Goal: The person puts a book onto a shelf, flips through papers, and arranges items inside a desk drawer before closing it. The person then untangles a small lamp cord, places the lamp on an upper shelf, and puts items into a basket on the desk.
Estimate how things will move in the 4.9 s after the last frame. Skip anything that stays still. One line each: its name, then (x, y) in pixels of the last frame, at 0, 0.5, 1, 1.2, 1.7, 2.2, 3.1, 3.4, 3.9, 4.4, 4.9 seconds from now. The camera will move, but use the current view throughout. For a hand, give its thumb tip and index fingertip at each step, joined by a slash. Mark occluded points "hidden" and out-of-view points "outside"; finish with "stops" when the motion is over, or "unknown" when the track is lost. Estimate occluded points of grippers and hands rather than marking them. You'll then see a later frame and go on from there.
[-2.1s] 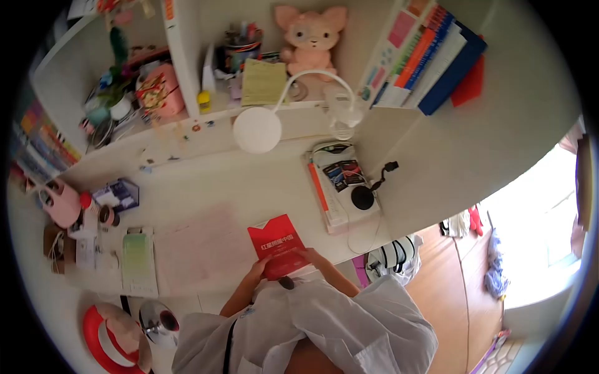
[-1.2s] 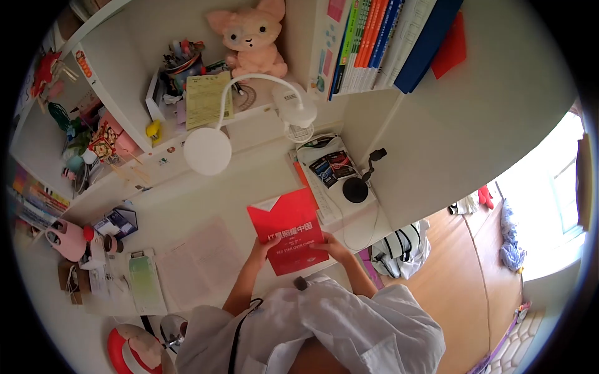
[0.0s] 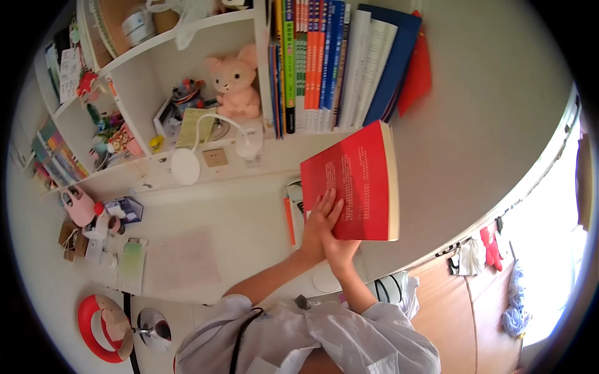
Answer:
red paperback book: (352, 185) (436, 119) (428, 101) (413, 83) (387, 67) (383, 65) (345, 88) stops
large printed paper sheets: (183, 259) (183, 259) (183, 259) (183, 259) (183, 259) (183, 259) (183, 259) (183, 259) (147, 256) (122, 241) (132, 252)
left hand: (342, 224)/(337, 196) (370, 107)/(383, 92) (367, 93)/(367, 86) (364, 95)/(367, 87) (362, 101)/(367, 88) (356, 110)/(371, 90) (249, 296)/(251, 295) (202, 301)/(200, 299) (153, 284)/(146, 284) (135, 274)/(139, 272) (139, 290)/(143, 284)
right hand: (321, 219)/(344, 200) (422, 145)/(434, 142) (415, 124)/(435, 128) (401, 111)/(420, 113) (377, 90)/(392, 78) (363, 110)/(370, 93) (283, 283)/(279, 287) (253, 283)/(251, 283) (207, 270)/(213, 268) (201, 259)/(204, 257) (258, 277)/(258, 271)

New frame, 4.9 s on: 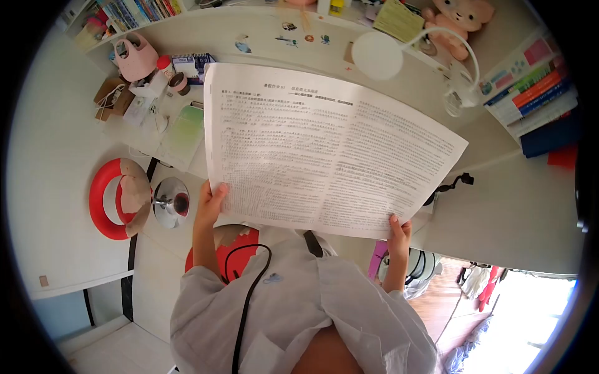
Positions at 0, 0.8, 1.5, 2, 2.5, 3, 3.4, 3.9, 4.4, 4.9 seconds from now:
large printed paper sheets: (328, 154) (435, 218) (433, 208) (442, 196) (443, 191) (451, 202) (447, 202) (450, 207) (467, 205) (479, 209)
left hand: (223, 184)/(227, 176) (375, 243)/(389, 217) (369, 201)/(366, 175) (367, 177)/(366, 173) (366, 177)/(361, 165) (363, 181)/(359, 166) (357, 180)/(357, 167) (364, 195)/(364, 174) (372, 194)/(374, 168) (393, 188)/(395, 170)
right hand: (392, 217)/(391, 209) (404, 216)/(401, 211) (407, 212)/(400, 202) (413, 211)/(414, 196) (422, 202)/(423, 185) (418, 210)/(424, 193) (419, 207)/(421, 190) (413, 211)/(418, 195) (418, 216)/(418, 206) (430, 224)/(430, 214)

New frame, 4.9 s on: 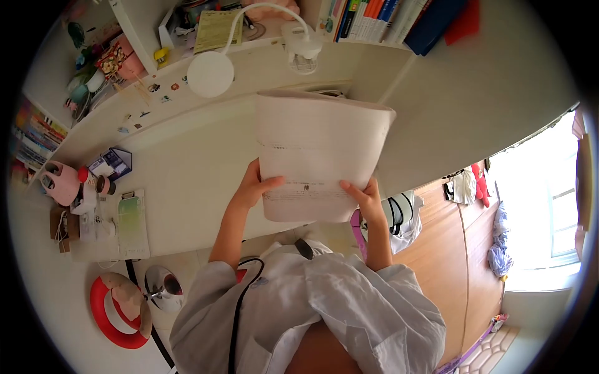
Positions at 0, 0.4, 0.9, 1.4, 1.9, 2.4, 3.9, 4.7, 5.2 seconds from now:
large printed paper sheets: (320, 156) (387, 127) (437, 86) (429, 79) (435, 74) (435, 84) (478, 50) (466, 9) outside
left hand: (283, 177)/(281, 158) (358, 136)/(352, 117) (412, 93)/(393, 67) (416, 102)/(401, 83) (424, 77)/(405, 42) (413, 78)/(406, 72) (413, 17)/(419, 8) (421, 22)/(438, 2) (426, 17)/outside
right hand: (343, 183)/(341, 173) (401, 151)/(400, 144) (449, 112)/(447, 106) (408, 125)/(428, 100) (445, 99)/(446, 90) (440, 117)/(441, 104) (462, 66)/(465, 68) (458, 32)/(461, 31) (432, 22)/(444, 19)

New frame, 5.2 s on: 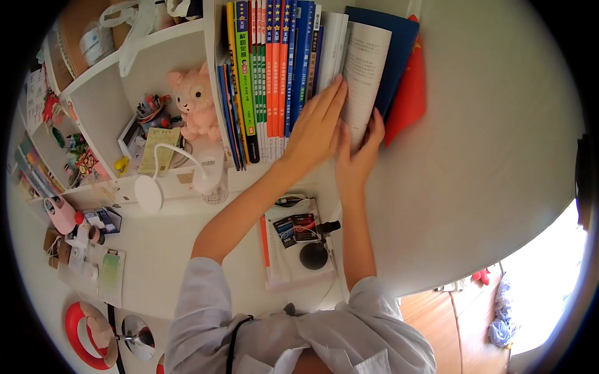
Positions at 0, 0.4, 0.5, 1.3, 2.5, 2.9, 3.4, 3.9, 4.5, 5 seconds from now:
large printed paper sheets: (364, 82) (357, 69) (355, 66) (328, 124) (328, 124) hidden hidden hidden hidden hidden
green clipboard: (111, 276) (111, 276) (111, 276) (111, 276) (111, 276) (111, 276) (110, 272) (109, 275) (116, 272) (148, 276)
left hand: (337, 122)/(340, 84) (347, 121)/(345, 85) (347, 127)/(355, 96) (321, 196)/(330, 175) (186, 313)/(189, 312) (143, 305)/(144, 302) (104, 288)/(101, 283) (108, 286)/(102, 279) (107, 282)/(107, 281) (135, 291)/(133, 283)
right hand: (345, 127)/(370, 113) (335, 134)/(352, 119) (330, 146)/(346, 128) (325, 203)/(327, 189) (224, 324)/(226, 314) (176, 305)/(177, 308) (121, 291)/(124, 290) (121, 288)/(124, 289) (127, 281)/(133, 281) (161, 289)/(171, 289)

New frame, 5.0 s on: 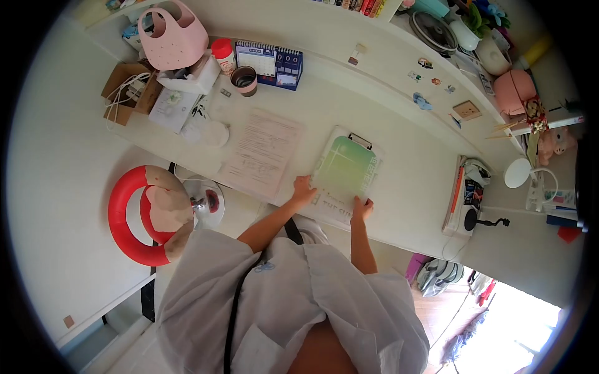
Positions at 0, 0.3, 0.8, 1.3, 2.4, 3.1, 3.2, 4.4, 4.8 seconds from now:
stack of worksheets: (263, 152) (252, 147) (215, 134) (198, 135) (168, 138) (225, 144) (223, 142) (217, 140) (218, 144)
left hand: (315, 189)/(309, 174) (269, 161)/(255, 145) (247, 151)/(235, 144) (244, 155)/(248, 151) (242, 143)/(247, 128) (250, 156)/(250, 146) (248, 156)/(248, 147) (251, 157)/(255, 152) (248, 160)/(255, 157)
right hand: (356, 196)/(366, 198) (332, 184)/(338, 182) (280, 170)/(282, 175) (276, 174)/(279, 175) (274, 160)/(282, 152) (277, 174)/(289, 178) (277, 174)/(284, 177) (276, 173)/(283, 172) (280, 178)/(283, 178)

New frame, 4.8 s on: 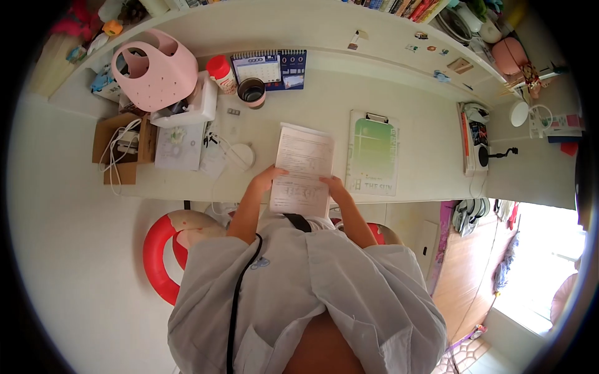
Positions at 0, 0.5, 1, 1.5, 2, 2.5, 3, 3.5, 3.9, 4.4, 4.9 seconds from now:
stack of worksheets: (301, 171) (301, 175) (315, 148) (311, 176) (315, 159) (308, 145) (309, 150) (312, 153) (312, 160) (311, 166) (311, 167)
left hand: (288, 172)/(291, 166) (289, 172)/(289, 168) (291, 159)/(290, 145) (286, 165)/(292, 163) (290, 173)/(285, 156) (287, 163)/(280, 151) (287, 166)/(284, 156) (290, 168)/(283, 160) (290, 172)/(286, 162) (293, 180)/(287, 168) (292, 177)/(289, 168)
right hand: (320, 178)/(320, 176) (319, 183)/(319, 179) (327, 166)/(330, 152) (330, 171)/(323, 165) (326, 171)/(330, 162) (322, 169)/(328, 153) (324, 172)/(329, 156) (326, 174)/(332, 157) (329, 177)/(334, 161) (330, 181)/(333, 167) (329, 182)/(333, 172)

